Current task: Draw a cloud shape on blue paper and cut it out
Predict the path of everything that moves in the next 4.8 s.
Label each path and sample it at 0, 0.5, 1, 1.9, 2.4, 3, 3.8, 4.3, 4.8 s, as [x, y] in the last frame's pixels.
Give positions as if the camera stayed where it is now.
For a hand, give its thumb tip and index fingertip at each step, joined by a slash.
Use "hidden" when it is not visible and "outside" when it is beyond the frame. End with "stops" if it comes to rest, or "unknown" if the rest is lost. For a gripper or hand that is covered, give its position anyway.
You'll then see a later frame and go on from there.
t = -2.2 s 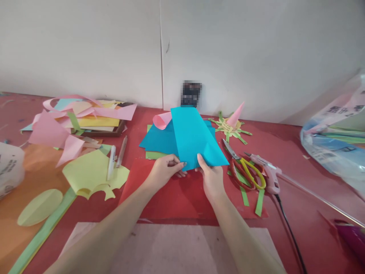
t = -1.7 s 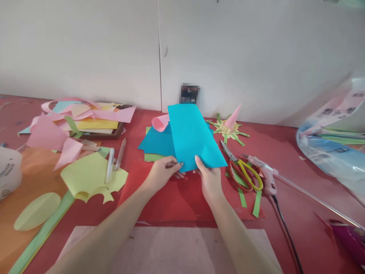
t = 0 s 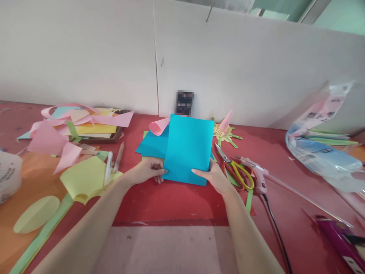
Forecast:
blue paper sheet: [189, 149] [189, 146] [187, 146] [191, 154] [190, 154] [187, 150] [186, 148] [191, 159] [192, 159]
right hand: [195, 169]/[196, 152] [203, 160]/[201, 157] [204, 161]/[201, 153] [207, 156]/[205, 149] [209, 155]/[208, 149] [199, 160]/[198, 165] [206, 155]/[205, 164] [201, 162]/[199, 153] [210, 155]/[207, 149]

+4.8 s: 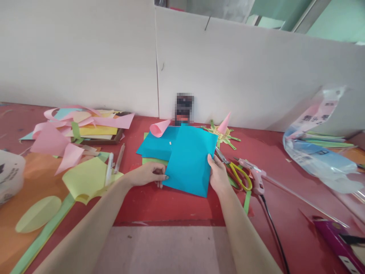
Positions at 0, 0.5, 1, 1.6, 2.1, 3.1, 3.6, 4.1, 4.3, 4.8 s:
blue paper sheet: [191, 160] [191, 160] [191, 156] [199, 152] [191, 146] [192, 144] stops
left hand: [169, 178]/[161, 180] [169, 179]/[161, 180] [169, 174]/[161, 176] [166, 162]/[165, 172] [171, 163]/[166, 168] [172, 165]/[168, 170] [173, 167]/[168, 171] stops
right hand: [209, 156]/[206, 150] [213, 155]/[210, 150] [199, 160]/[198, 157] [202, 158]/[203, 154] [200, 158]/[202, 151] [200, 159]/[201, 153] stops

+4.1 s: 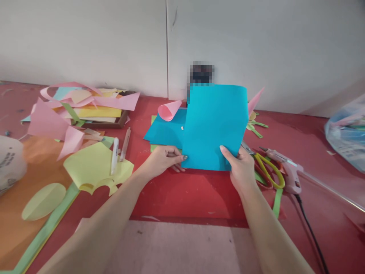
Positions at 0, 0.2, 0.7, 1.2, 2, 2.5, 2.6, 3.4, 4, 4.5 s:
blue paper sheet: [215, 127] [215, 127] [214, 128] [213, 128] [207, 123] [220, 130] [216, 129] [207, 128] [207, 135] [205, 133]
right hand: [222, 147]/[224, 140] [222, 148]/[224, 140] [221, 148]/[223, 143] [222, 149]/[222, 145] [228, 147]/[222, 157] [212, 149]/[210, 171] [218, 146]/[211, 160] [235, 144]/[222, 151] [229, 145]/[226, 154] [234, 144]/[235, 165]

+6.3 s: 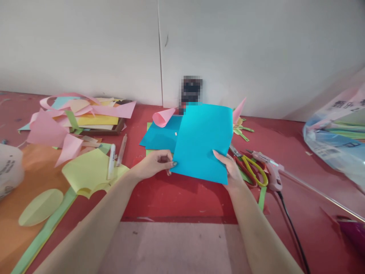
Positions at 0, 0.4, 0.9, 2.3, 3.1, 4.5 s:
blue paper sheet: [204, 142] [205, 139] [202, 141] [203, 155] stops
right hand: [213, 151]/[210, 147] [219, 151]/[215, 146] [220, 150]/[216, 147] [215, 155]/[212, 145] [223, 156]/[228, 150] unknown

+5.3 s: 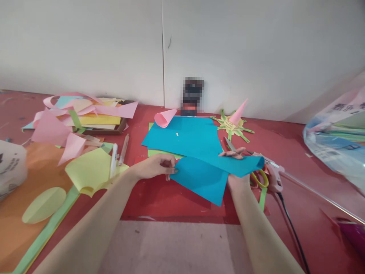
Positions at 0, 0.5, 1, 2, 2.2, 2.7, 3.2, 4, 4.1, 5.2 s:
blue paper sheet: [212, 174] [223, 183] [204, 154] [201, 158] [198, 160] [195, 164] stops
left hand: [180, 171]/[170, 171] [179, 171]/[172, 172] [178, 169]/[170, 168] [179, 164]/[173, 166] [179, 158]/[173, 161] stops
right hand: [254, 149]/[244, 152] [254, 154]/[246, 163] [222, 148]/[216, 147] [216, 149]/[214, 157] [213, 151]/[210, 157] [209, 152]/[210, 161] [208, 153]/[209, 161] [207, 154]/[215, 164] [207, 153]/[215, 164] [207, 154]/[207, 156]

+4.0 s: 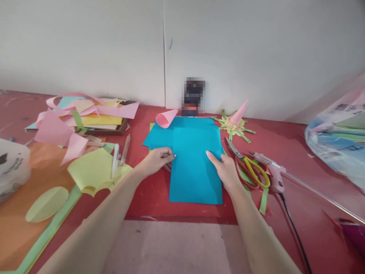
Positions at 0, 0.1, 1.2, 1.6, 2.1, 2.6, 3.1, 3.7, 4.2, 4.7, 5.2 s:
blue paper sheet: [196, 164] [196, 164] [196, 163] [196, 163] [196, 165] [197, 177] [197, 180] [197, 178] [194, 178] [192, 173] [192, 173]
right hand: [208, 154]/[216, 164] [208, 154]/[215, 164] [208, 154]/[208, 156] [208, 154]/[208, 157] [211, 152]/[208, 153] [212, 154]/[207, 152] [212, 155]/[208, 152] [211, 156]/[210, 155] [209, 157]/[206, 152] stops

